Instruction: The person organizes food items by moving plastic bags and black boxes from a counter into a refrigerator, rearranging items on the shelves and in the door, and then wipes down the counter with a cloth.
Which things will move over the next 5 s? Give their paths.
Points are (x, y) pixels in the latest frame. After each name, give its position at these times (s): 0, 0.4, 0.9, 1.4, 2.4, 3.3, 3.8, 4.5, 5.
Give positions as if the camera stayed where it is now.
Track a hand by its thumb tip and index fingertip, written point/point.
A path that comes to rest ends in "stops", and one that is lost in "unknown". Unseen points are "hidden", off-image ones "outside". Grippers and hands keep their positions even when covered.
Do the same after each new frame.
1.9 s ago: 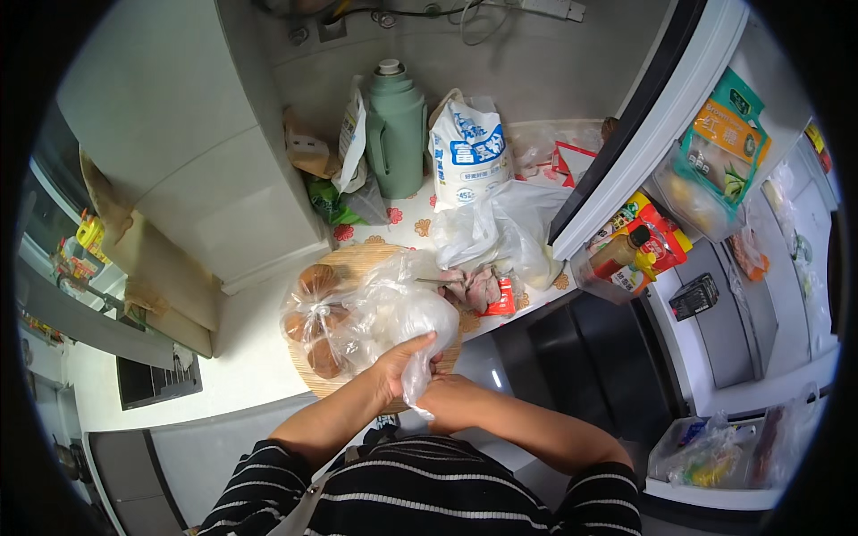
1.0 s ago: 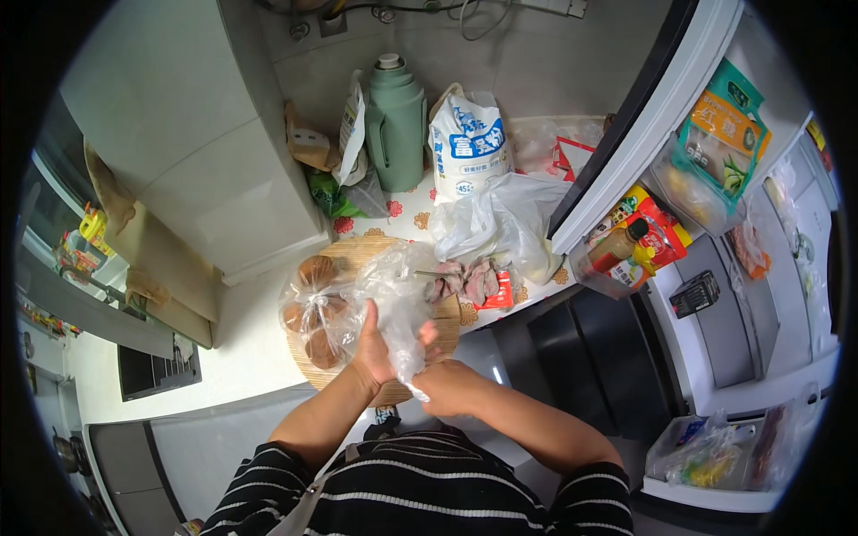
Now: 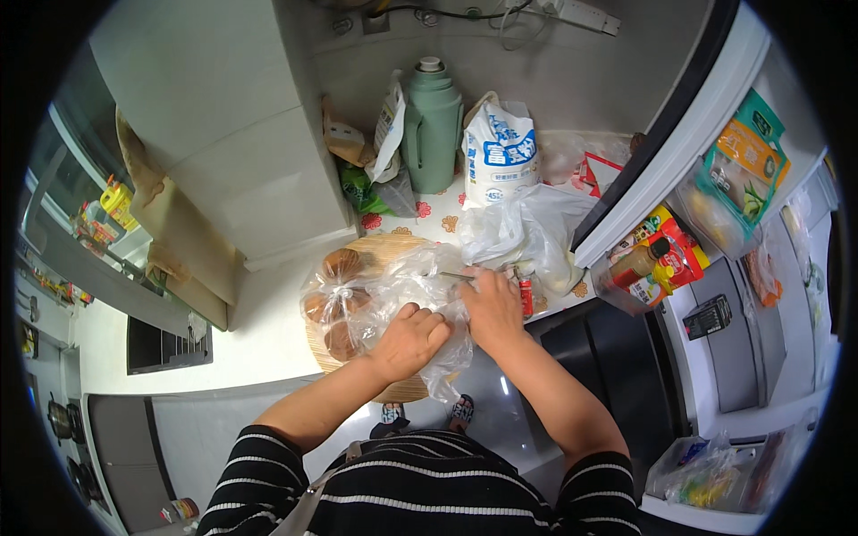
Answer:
plastic bag of white food: (442, 346) (428, 350) (427, 349) (427, 330) (418, 344) (616, 378) (705, 363) (710, 316) (705, 320)
pack of black boxes: (706, 318) (706, 318) (706, 318) (706, 318) (706, 318) (706, 318) (706, 318) (702, 320) (771, 336)
left hand: (436, 340)/(443, 333) (425, 353)/(430, 344) (418, 336)/(418, 319) (424, 320)/(426, 311) (426, 343)/(425, 313) (580, 387)/(598, 312) (677, 366)/(680, 343) (687, 324)/(682, 306) (682, 330)/(680, 309)
right hand: (474, 302)/(463, 289) (434, 329)/(419, 321) (432, 326)/(441, 313) (437, 345)/(441, 339) (423, 334)/(422, 330) (618, 375)/(598, 350) (700, 395)/(675, 373) (688, 327)/(707, 325) (770, 340)/(779, 343)

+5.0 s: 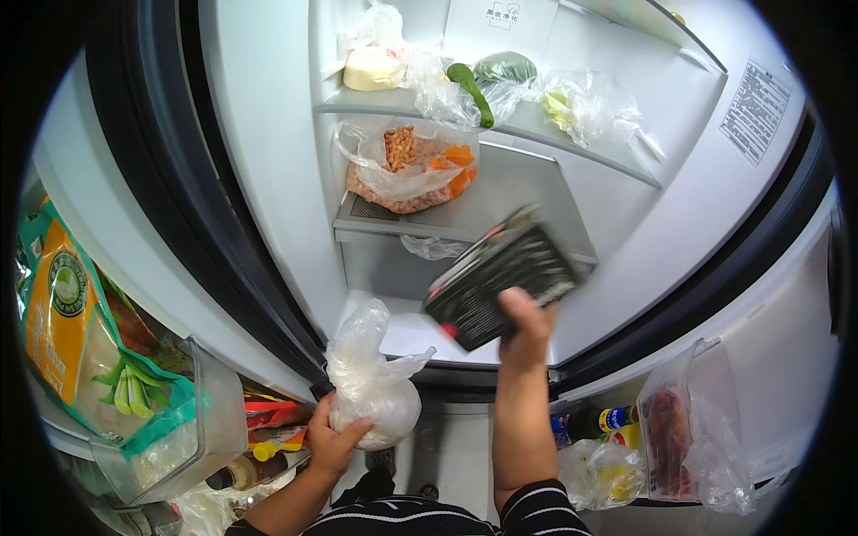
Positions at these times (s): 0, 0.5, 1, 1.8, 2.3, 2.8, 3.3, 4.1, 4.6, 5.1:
plastic bag of white food: (374, 397) (416, 378) (414, 369) (452, 311) (569, 309) (591, 332) stops
pack of black boxes: (501, 280) (665, 126) (669, 137) stops
gray refrigerator drawer: (436, 264) (436, 264) (436, 264) (476, 359) (468, 363) (512, 376) stops
clear bag of red chilies: (680, 440) (680, 440) (680, 440) (680, 440) (680, 440) (680, 440) (680, 440) (733, 430) (727, 451) (736, 456)
left hand: (370, 421)/(350, 388) (409, 401)/(387, 365) (405, 388)/(384, 360) (414, 350)/(378, 309) (550, 316)/(533, 293) (489, 332)/(471, 324) (606, 370)/(610, 322) (795, 294)/(780, 299) (796, 305)/(779, 308) unknown
right hand: (505, 294)/(532, 244) (654, 118)/(701, 132) (552, 257)/(561, 257) (487, 336)/(489, 341) (491, 347)/(491, 353) (480, 384)/(475, 380) (549, 527)/(574, 513) unknown

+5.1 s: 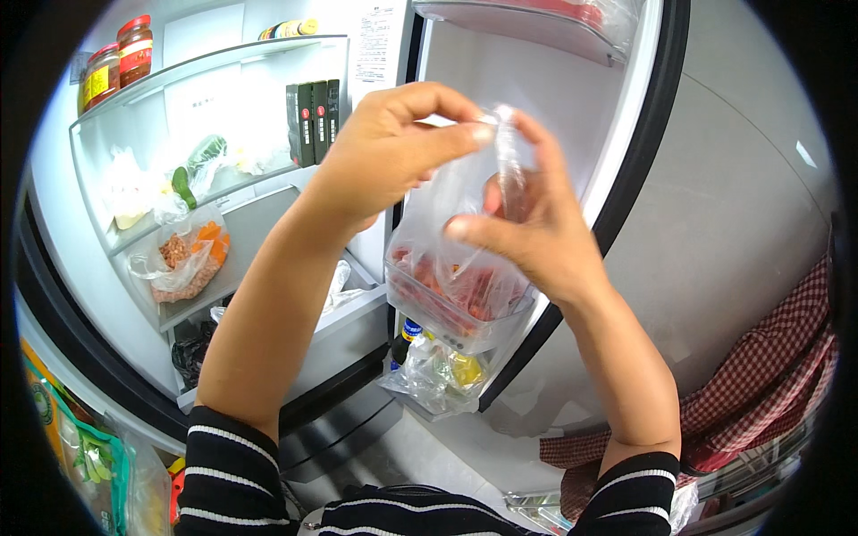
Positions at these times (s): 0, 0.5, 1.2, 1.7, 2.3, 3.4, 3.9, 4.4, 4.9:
left hand: (475, 137)/(480, 133) (454, 192)/(458, 183) (477, 198)/(486, 211) (410, 202)/(389, 215) (495, 226)/(495, 206) (473, 205)/(467, 220) (459, 170)/(440, 166) outside outside
right hand: (466, 208)/(493, 148) (490, 164)/(465, 194) (498, 213)/(500, 201) (547, 304)/(571, 326) (468, 234)/(463, 232) (493, 226)/(491, 207) (526, 257)/(503, 237) outside unknown

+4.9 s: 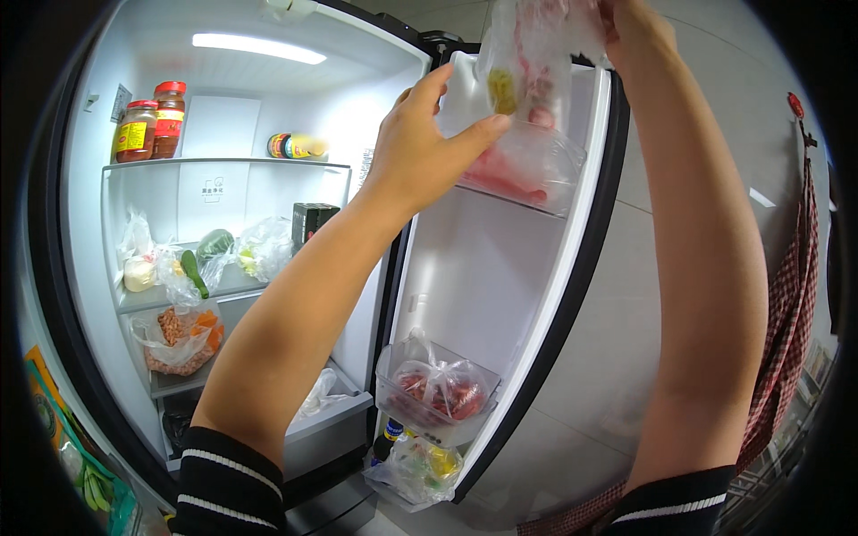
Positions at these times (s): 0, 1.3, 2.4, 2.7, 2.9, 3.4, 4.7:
clear printed bag with gold-capped bottle: (526, 67) (495, 287) (374, 274) (376, 248) (394, 139) (423, 105) (328, 360)
red seasoning packet: (503, 177) (503, 177) (503, 177) (496, 156) (505, 84) (601, 66) (384, 405)
large crumpled clear plastic bag: (534, 167) (534, 167) (514, 152) (518, 141) (526, 78) (604, 59) (369, 448)
left hand: (501, 123)/(444, 72) (451, 358)/(480, 368) (378, 300)/(352, 256) (375, 267)/(345, 223) (400, 140)/(368, 111) (423, 92)/(411, 84) (328, 426)/(344, 406)
right hand: outside (560, 281)/(535, 194) (486, 146)/(486, 144) (512, 124)/(512, 118) (530, 63)/(527, 58) (645, 57)/(630, 37) (423, 514)/(438, 497)

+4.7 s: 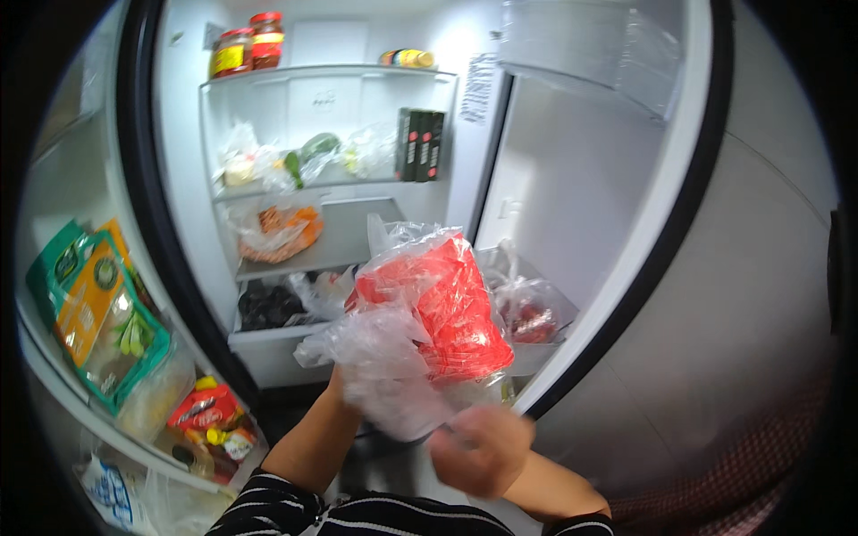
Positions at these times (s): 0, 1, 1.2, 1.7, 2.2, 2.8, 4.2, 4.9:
clear printed bag with gold-capped bottle: (395, 248) outside outside hidden hidden hidden hidden hidden
red seasoning packet: (442, 306) outside outside outside outside outside outside outside
large crumpled clear plastic bag: (402, 342) (259, 534) outside outside outside outside outside outside
left hand: (377, 313)/(404, 300) outside unknown
right hand: (425, 431)/(439, 413) outside/(271, 532) outside outside outside outside outside outside

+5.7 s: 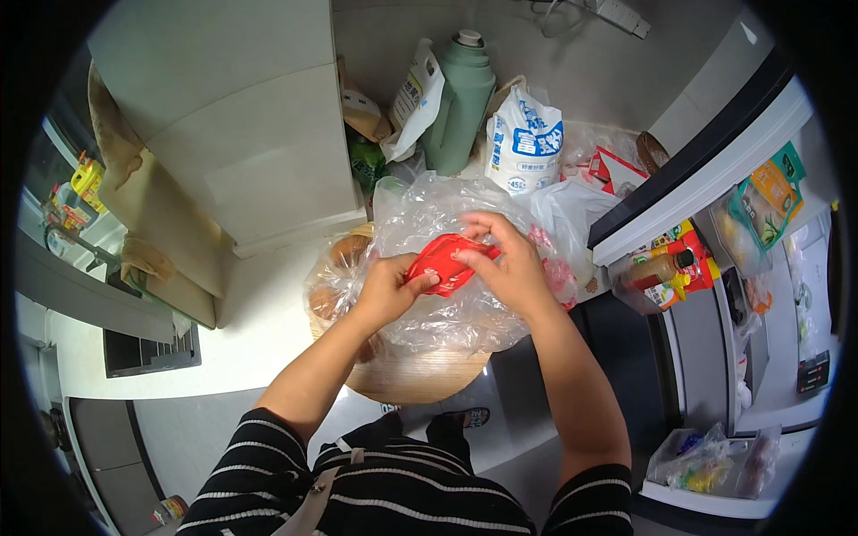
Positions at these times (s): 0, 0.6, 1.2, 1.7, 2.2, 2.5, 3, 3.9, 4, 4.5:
red seasoning packet: (446, 263) (379, 244) (422, 271) (426, 295) (448, 404) (471, 305) (435, 284) (435, 284) (435, 284) hidden
large crumpled clear plastic bag: (463, 288) (456, 272) (444, 275) (438, 267) (417, 260) (435, 250) (448, 274) (738, 358) (738, 358) hidden
left hand: (435, 284)/(430, 270) (368, 256)/(371, 249) (408, 286)/(411, 267) (399, 299)/(411, 288) (415, 397)/(436, 367) (446, 316)/(455, 302) (409, 288)/(396, 267) (649, 383)/(653, 374) (680, 398)/(694, 376) (758, 425)/(775, 410)
right hand: (467, 258)/(467, 219) (504, 251)/(515, 239) (481, 274)/(488, 249) (480, 272)/(487, 241) (470, 279)/(486, 239) (478, 282)/(497, 242) (486, 309)/(507, 281) (661, 392)/(648, 395) (689, 408)/(681, 405) (780, 455)/(772, 464)

